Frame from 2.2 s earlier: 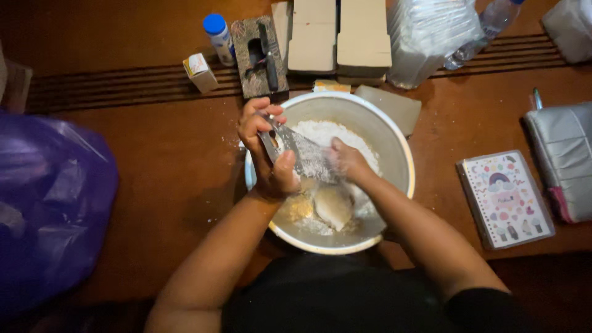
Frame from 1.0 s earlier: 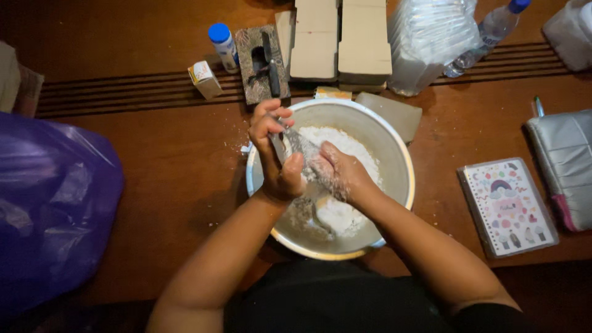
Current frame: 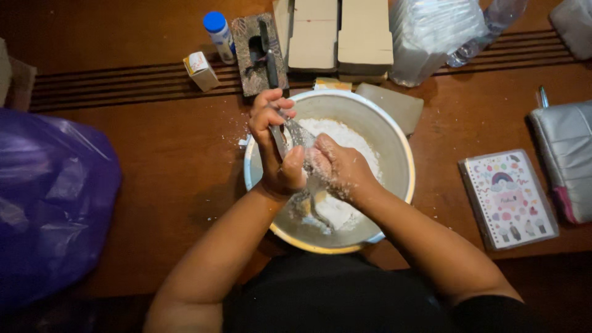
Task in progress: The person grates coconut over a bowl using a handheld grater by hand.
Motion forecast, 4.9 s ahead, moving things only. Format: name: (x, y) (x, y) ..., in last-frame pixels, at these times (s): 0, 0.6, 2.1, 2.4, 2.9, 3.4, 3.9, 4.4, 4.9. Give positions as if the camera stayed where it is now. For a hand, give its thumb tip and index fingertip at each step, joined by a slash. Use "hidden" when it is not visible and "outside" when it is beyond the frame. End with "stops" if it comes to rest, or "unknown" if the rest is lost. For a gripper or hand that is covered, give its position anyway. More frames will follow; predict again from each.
flat metal hand grater: (295, 141) (300, 141) (302, 151) (289, 143) (291, 144) (293, 141) (293, 146) stops
curved piece of coconut: (311, 158) (318, 162) (335, 158) (306, 148) (307, 153) (311, 161) (319, 155) (320, 153) (325, 156)
left hand: (298, 150)/(280, 120) (298, 146)/(280, 114) (289, 152)/(269, 121) (292, 152)/(274, 120) (291, 154)/(270, 120) (289, 152)/(267, 119) (289, 150)/(267, 117) (285, 152)/(264, 119) (281, 153)/(257, 122)
right hand: (319, 159)/(324, 157) (322, 160)/(326, 157) (328, 145)/(329, 146) (312, 145)/(314, 145) (312, 150)/(315, 151) (316, 160)/(316, 156) (320, 149)/(322, 153) (318, 142)/(321, 146) (316, 143)/(317, 145)

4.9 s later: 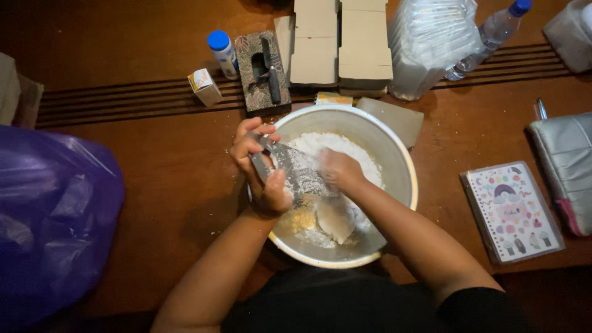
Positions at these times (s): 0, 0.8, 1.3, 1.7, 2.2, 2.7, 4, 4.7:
curved piece of coconut: (326, 170) (342, 182) (332, 177) (317, 171) (321, 169) (321, 167) (331, 173) (309, 166)
left hand: (281, 170)/(258, 141) (289, 168)/(269, 138) (286, 167)/(265, 139) (292, 169)/(271, 139) (290, 170)/(272, 143) (286, 174)/(265, 144) (284, 169)/(263, 141) (289, 173)/(267, 144)
right hand: (317, 158)/(317, 160) (341, 172)/(347, 180) (327, 165)/(328, 170) (320, 166)/(321, 164) (320, 160)/(321, 162) (316, 160)/(319, 162) (323, 160)/(328, 169) (311, 158)/(313, 159)

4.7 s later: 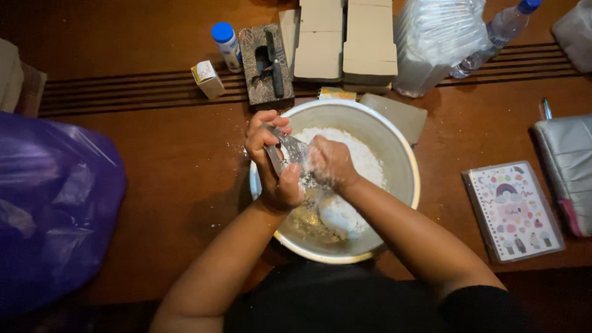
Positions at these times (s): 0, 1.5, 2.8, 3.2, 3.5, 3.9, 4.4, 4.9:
flat metal hand grater: (293, 157) (304, 171) (309, 189) (310, 193) (312, 191) (307, 177) (302, 171) (302, 168)
curved piece of coconut: (314, 160) (316, 122) (374, 179) (352, 170) (343, 173) (337, 175) (346, 178) (349, 182)
left hand: (294, 165)/(273, 136) (301, 170)/(278, 135) (314, 188)/(292, 154) (311, 194)/(287, 158) (307, 188)/(288, 154) (294, 172)/(279, 139) (287, 163)/(273, 127) (284, 160)/(266, 128)
right hand: (316, 151)/(318, 153) (313, 115)/(318, 118) (379, 164)/(372, 169) (366, 175)/(368, 166) (339, 163)/(336, 160) (331, 163)/(330, 160) (331, 158)/(333, 158) (332, 162)/(334, 164)

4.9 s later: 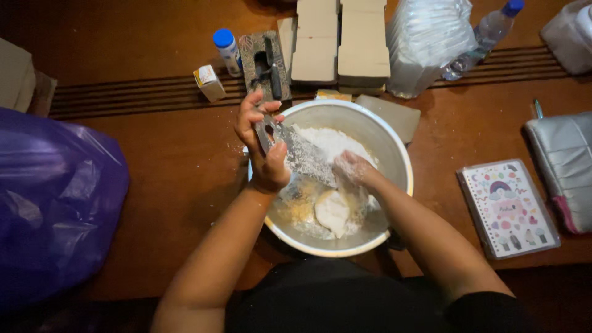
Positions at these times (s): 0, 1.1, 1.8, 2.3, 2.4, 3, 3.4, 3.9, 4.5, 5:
flat metal hand grater: (298, 153) (295, 152) (293, 147) (289, 142) (288, 141) (301, 153) (301, 146) (310, 146) (309, 135) (305, 130)
curved piece of coconut: (344, 177) (326, 172) (293, 148) (298, 158) (297, 158) (338, 182) (323, 163) (331, 170) (350, 174) (346, 171)
left hand: (281, 145)/(263, 115) (288, 148)/(272, 117) (264, 141)/(272, 106) (275, 137)/(262, 109) (274, 138)/(261, 110) (285, 143)/(272, 114) (293, 134)/(283, 105) (295, 129)/(288, 102) (293, 121)/(288, 93) (292, 120)/(288, 87)
right hand: (327, 158)/(329, 160) (322, 157)/(325, 162) (301, 143)/(297, 133) (308, 155)/(308, 152) (307, 157)/(307, 153) (327, 166)/(330, 167) (318, 154)/(320, 156) (325, 156)/(326, 158) (338, 158)/(339, 162) (336, 156)/(339, 157)

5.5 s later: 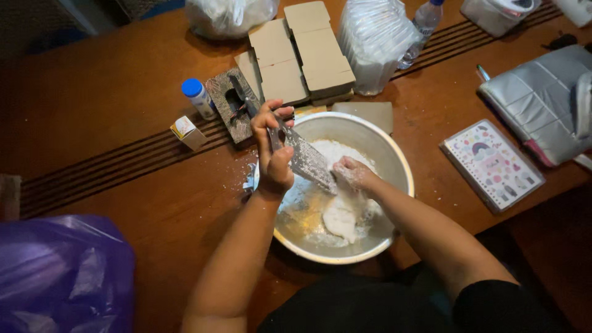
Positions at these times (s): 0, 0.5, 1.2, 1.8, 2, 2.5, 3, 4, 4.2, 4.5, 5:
flat metal hand grater: (305, 159) (304, 160) (297, 153) (306, 159) (305, 160) (301, 159) (298, 159) (302, 160) (296, 152) (303, 161) (301, 163)
curved piece of coconut: (342, 178) (339, 182) (307, 171) (325, 179) (335, 187) (328, 187) (323, 182) (326, 186) (304, 172) (326, 184) (321, 180)
left hand: (288, 153)/(277, 123) (285, 153)/(273, 124) (290, 154)/(279, 126) (290, 151)/(276, 123) (288, 154)/(272, 126) (283, 152)/(267, 126) (281, 157)/(263, 128) (286, 158)/(269, 128) (288, 156)/(273, 128) (288, 159)/(272, 132) (285, 159)/(268, 131)
right hand: (331, 164)/(332, 171) (326, 163)/(329, 170) (311, 166)/(313, 168) (320, 172)/(322, 177) (321, 176)/(328, 181) (320, 178)/(325, 181) (317, 178)/(323, 182) (320, 183)/(324, 186) (312, 177)/(316, 176) (319, 180)/(325, 181) (317, 176)/(323, 178)

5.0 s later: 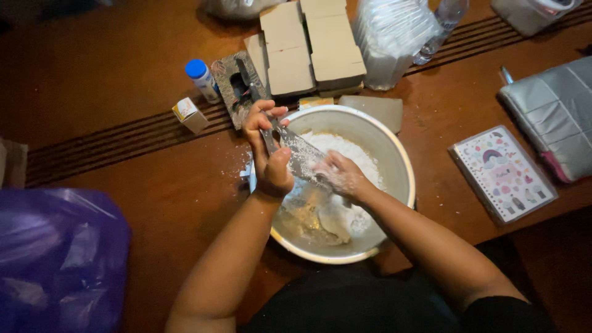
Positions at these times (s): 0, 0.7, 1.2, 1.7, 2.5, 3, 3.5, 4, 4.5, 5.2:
flat metal hand grater: (300, 155) (299, 154) (301, 155) (302, 156) (293, 146) (294, 144) (294, 151) (297, 161) (301, 162) (306, 160)
curved piece of coconut: (325, 173) (317, 161) (324, 162) (325, 161) (305, 162) (307, 163) (307, 168) (348, 181) (343, 174) (331, 171)
left hand: (284, 151)/(269, 120) (284, 154)/(271, 123) (287, 155)/(274, 123) (284, 153)/(271, 120) (284, 151)/(270, 119) (285, 152)/(271, 119) (283, 151)/(270, 120) (272, 149)/(258, 120) (275, 153)/(256, 127) (288, 157)/(272, 128)
right hand: (320, 168)/(327, 171) (313, 158)/(322, 159) (317, 156)/(324, 158) (318, 157)/(326, 159) (310, 164)/(317, 162) (313, 167)/(322, 168) (314, 173)/(322, 172) (344, 164)/(335, 169) (348, 163)/(342, 156) (325, 160)/(329, 163)

